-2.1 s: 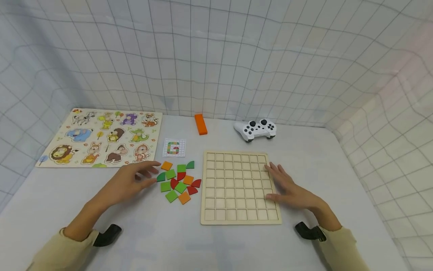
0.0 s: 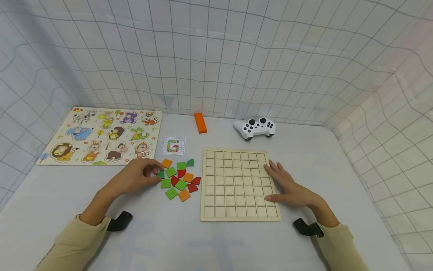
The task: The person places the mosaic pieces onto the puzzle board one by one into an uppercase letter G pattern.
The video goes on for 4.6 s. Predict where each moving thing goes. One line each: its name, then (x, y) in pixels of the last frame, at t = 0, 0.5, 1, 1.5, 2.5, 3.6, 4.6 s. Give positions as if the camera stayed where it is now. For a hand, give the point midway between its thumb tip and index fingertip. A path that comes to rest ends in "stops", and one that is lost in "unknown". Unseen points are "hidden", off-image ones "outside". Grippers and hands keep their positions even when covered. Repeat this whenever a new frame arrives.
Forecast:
dark green quarter-circle tile: (161, 175) (160, 170) (185, 161) (210, 160) (220, 162) stops
left hand: (155, 177) (155, 172) (180, 162) (205, 161) (214, 162) (210, 161) (175, 184)

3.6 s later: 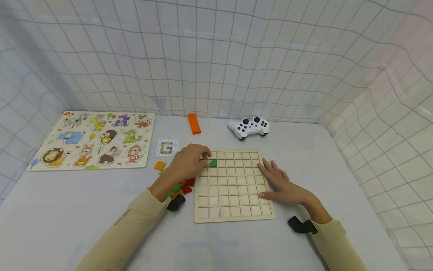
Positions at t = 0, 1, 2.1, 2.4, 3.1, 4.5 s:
light green square tile: (175, 187) (175, 187) (176, 187) (176, 188) (184, 180) (222, 161)
left hand: (204, 161) (168, 186) (169, 189) (169, 190) (176, 182) (214, 163)

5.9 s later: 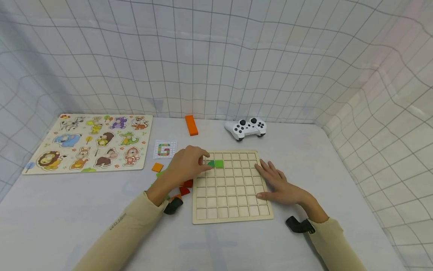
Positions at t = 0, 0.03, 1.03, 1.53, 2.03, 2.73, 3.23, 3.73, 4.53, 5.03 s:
orange square tile: (157, 167) (157, 167) (157, 167) (158, 166) (157, 167) (157, 166) (163, 164) (186, 164) (222, 161) (228, 162)
left hand: (203, 164) (202, 164) (157, 162) (151, 166) (151, 167) (151, 167) (157, 166) (180, 166) (216, 162) (221, 165)

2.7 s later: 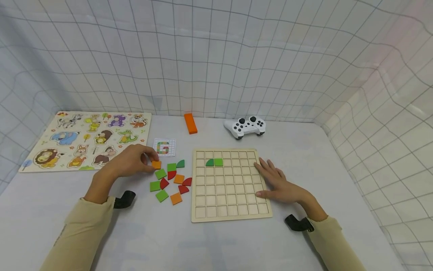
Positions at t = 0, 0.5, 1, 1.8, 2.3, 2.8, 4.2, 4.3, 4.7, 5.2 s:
orange square tile: (156, 164) (162, 162) (185, 163) (222, 159) (228, 161) stops
left hand: (150, 166) (156, 164) (179, 165) (215, 161) (221, 163) (220, 163) (195, 161) (190, 160) (179, 160) (177, 163)

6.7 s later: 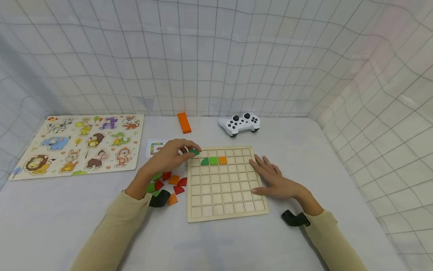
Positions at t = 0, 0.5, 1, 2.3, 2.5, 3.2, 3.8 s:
dark green quarter-circle tile: (194, 152) (218, 155) (232, 158) stops
left hand: (190, 154) (213, 155) (226, 158) (220, 158) (206, 159) (169, 160) (161, 166)

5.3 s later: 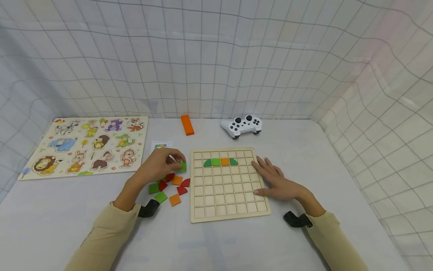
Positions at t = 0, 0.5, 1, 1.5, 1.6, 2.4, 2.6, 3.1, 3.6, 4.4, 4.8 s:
light green square tile: (182, 167) (202, 171) (208, 170) stops
orange square tile: (177, 181) (177, 181) (177, 181) (177, 181) (177, 181) (177, 181) (177, 181) (177, 181) (178, 178) (199, 178) (207, 180)
left hand: (176, 165) (197, 168) (202, 168) (201, 171) (201, 173) (180, 177) (172, 180) (170, 182) (170, 180) (190, 181) (198, 182)

